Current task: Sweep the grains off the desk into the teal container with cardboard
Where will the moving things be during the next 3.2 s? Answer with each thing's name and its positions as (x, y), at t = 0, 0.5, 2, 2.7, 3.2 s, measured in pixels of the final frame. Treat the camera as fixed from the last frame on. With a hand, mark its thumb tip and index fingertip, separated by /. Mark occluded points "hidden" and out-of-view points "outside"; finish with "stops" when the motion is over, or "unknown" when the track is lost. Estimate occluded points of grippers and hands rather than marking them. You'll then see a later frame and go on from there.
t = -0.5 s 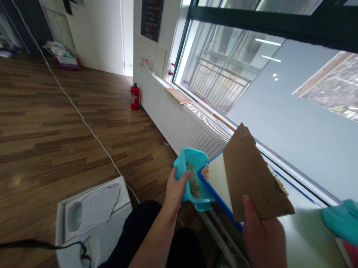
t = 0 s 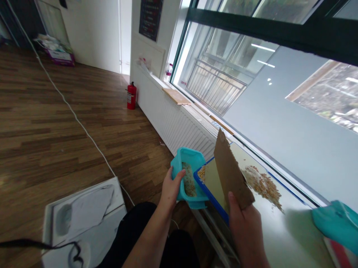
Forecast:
brown cardboard piece: (230, 171) (228, 179) (213, 179) (217, 173) (216, 179)
right hand: (231, 191)/(226, 198) (226, 201)/(221, 198) (213, 211)/(206, 207) (221, 203)/(213, 190) (223, 208)/(214, 199)

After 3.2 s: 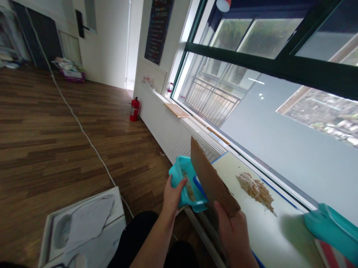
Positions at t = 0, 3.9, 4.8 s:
brown cardboard piece: (211, 179) (301, 243) (295, 185)
right hand: (217, 201)/(210, 196) outside (308, 212)/(297, 209)

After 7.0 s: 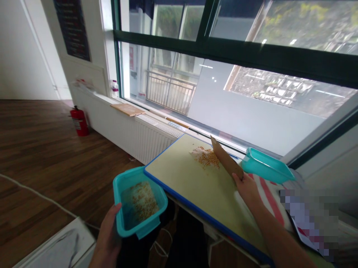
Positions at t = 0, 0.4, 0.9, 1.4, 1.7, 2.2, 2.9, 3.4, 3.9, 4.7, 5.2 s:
teal plastic container: (140, 201) (139, 203) (141, 203) (137, 203) (135, 203) (136, 205) (144, 210) (137, 202) (140, 169) (142, 181) (142, 181)
brown cardboard piece: (225, 159) (225, 161) (224, 164) (220, 167) (218, 168) (214, 170) (202, 171) (198, 171) (197, 170) (193, 169) (196, 170)
pile of mixed grains: (206, 156) (206, 157) (205, 157) (204, 158) (202, 160) (201, 161) (196, 163) (193, 165) (195, 161) stops
right hand: (234, 173)/(235, 171) (234, 176)/(234, 175) (233, 180)/(233, 181) (229, 185)/(227, 181) (226, 187)/(225, 182) (221, 190)/(221, 184) (209, 193)/(210, 182) (205, 193)/(205, 183) (202, 192)/(203, 182) stops

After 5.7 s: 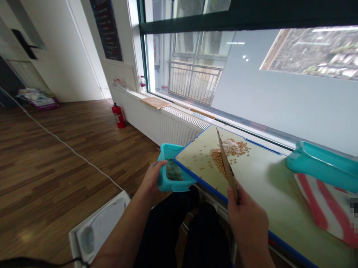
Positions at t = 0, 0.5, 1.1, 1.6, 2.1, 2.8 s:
brown cardboard piece: (227, 164) (224, 163) (218, 163) (213, 162) (211, 161) (220, 163)
pile of mixed grains: (223, 156) (219, 156) (214, 157) (208, 157) (204, 158) (201, 159)
right hand: (232, 188)/(233, 180) (229, 188)/(230, 181) (223, 188)/(224, 178) (218, 187)/(219, 177) (216, 186)/(217, 177) (219, 185)/(220, 198)

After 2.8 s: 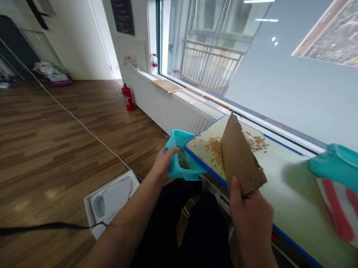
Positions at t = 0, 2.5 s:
brown cardboard piece: (238, 156) (220, 147)
pile of mixed grains: (216, 149) (204, 145)
right hand: (235, 179)/(233, 192) (212, 167)/(215, 166)

